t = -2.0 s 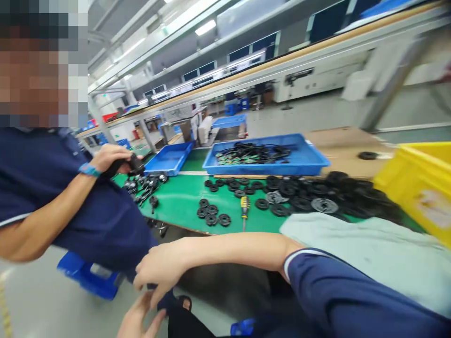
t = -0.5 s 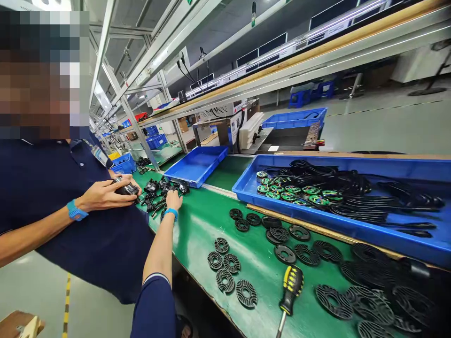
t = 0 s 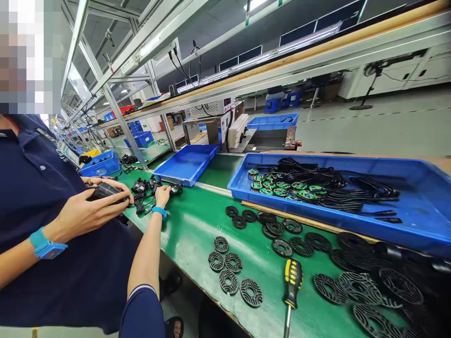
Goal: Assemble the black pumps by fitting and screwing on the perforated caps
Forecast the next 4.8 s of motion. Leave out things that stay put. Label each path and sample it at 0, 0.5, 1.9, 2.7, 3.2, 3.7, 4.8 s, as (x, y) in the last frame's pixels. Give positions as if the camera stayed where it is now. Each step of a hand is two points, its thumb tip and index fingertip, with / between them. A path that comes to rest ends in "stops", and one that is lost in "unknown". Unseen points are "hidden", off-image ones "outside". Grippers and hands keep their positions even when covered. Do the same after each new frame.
black pump with cable: (187, 198) (202, 212) hidden outside outside outside outside

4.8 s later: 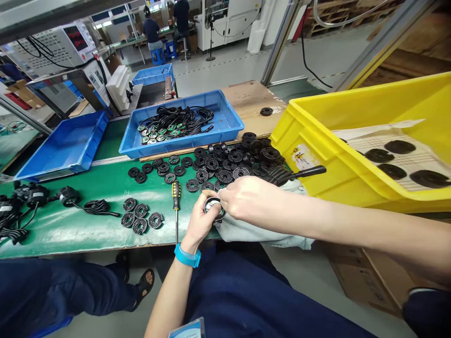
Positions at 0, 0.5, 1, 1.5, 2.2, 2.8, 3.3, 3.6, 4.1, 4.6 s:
black pump with cable: (214, 208) (216, 206) (220, 206) (239, 204) (234, 205) (234, 204) (238, 206) (236, 206) (236, 205) (246, 202)
black perforated cap: (156, 220) (156, 220) (156, 220) (156, 220) (156, 220) (188, 211) (238, 201) (237, 202) (237, 201) (240, 200)
left hand: (219, 203)/(218, 200) (221, 202)/(220, 197) (232, 214)/(223, 198) (249, 214)/(244, 197) (211, 214)/(200, 194) (196, 219)/(185, 195) (248, 207)/(237, 192) (247, 209)/(234, 194) (247, 206)/(234, 186) (250, 208)/(247, 186)
right hand: (232, 199)/(238, 211) (233, 188)/(239, 200) (229, 190)/(237, 197) (255, 186)/(266, 196) (261, 186)/(260, 197) (257, 184)/(262, 196) (258, 185)/(264, 196) (258, 185)/(264, 196) (258, 184)/(262, 196) (249, 189)/(256, 198)

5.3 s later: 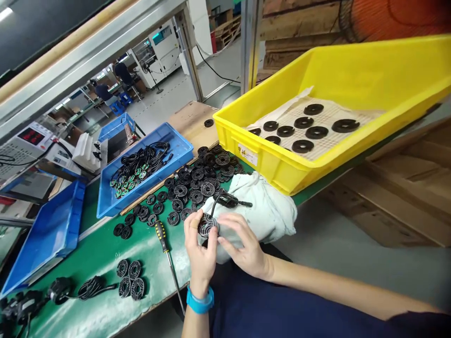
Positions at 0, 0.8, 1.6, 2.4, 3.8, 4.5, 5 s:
yellow and black screwdriver: (167, 251) (167, 251) (163, 248) (169, 262) (184, 267) (189, 252) (163, 269)
left hand: (210, 227)/(203, 211) (210, 227)/(205, 213) (156, 254)/(164, 238) (173, 275)/(174, 266) (180, 283)/(180, 273) (75, 286)/(94, 284) (174, 284)/(172, 267)
right hand: (220, 230)/(217, 216) (209, 219)/(200, 215) (206, 225)/(197, 220) (205, 226)/(198, 212) (200, 240)/(197, 219) stops

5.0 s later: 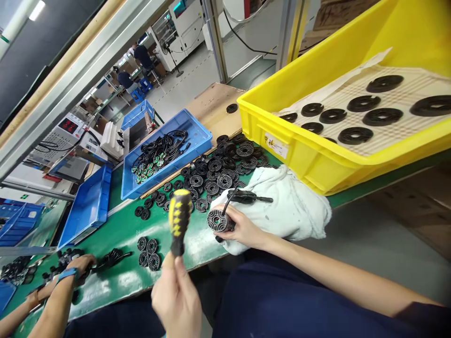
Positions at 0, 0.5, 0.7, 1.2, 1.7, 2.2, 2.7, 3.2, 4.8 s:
yellow and black screwdriver: (176, 252) (187, 272) (183, 259) (188, 256) (193, 253) (197, 240) (172, 236) (180, 233) (180, 233)
left hand: (186, 266)/(184, 251) (143, 203)/(141, 211) (130, 231)/(118, 242) unknown
right hand: (214, 232)/(212, 211) (214, 232)/(212, 213) (215, 232)/(212, 213) (214, 231)/(212, 211) (213, 230)/(213, 214) (213, 229)/(212, 210) (215, 231)/(213, 212) (226, 234)/(213, 206) (222, 207)/(207, 206)

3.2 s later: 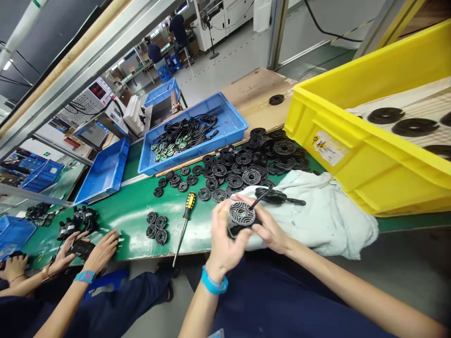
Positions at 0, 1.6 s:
black pump with cable: (240, 219) (248, 212)
left hand: (245, 225)/(230, 200) (239, 204)/(242, 197)
right hand: (247, 226)/(236, 197) (254, 199)/(232, 195)

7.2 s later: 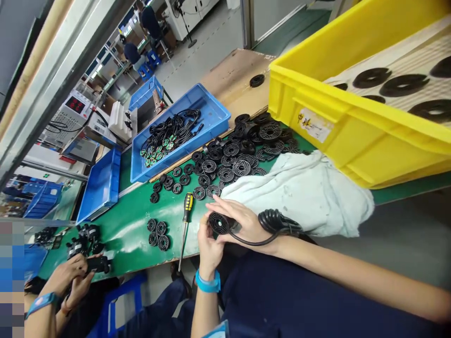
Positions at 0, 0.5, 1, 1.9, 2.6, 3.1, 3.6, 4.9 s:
black pump with cable: (221, 225) (212, 220) (226, 215) (233, 215) (236, 215) (236, 216) (234, 214) (248, 293)
black perforated cap: (218, 223) (210, 219) (227, 212) (232, 212) (235, 213) (235, 214) (233, 213) (248, 293)
yellow and black screwdriver: (186, 223) (186, 223) (186, 223) (182, 223) (179, 241) (181, 238) (187, 252) outside
left hand: (231, 229)/(217, 210) (109, 258)/(102, 239) (201, 239)/(197, 227) (169, 226)/(176, 219) (157, 253)/(181, 232) (169, 249)/(181, 231) (185, 263)/(186, 246) outside/(189, 335)
right hand: (212, 241)/(215, 193) (200, 225)/(188, 198) (220, 223)/(212, 197) (226, 230)/(214, 198) (237, 226)/(223, 211) (230, 232)/(224, 215) (230, 225)/(220, 215) (258, 314)/(243, 303)

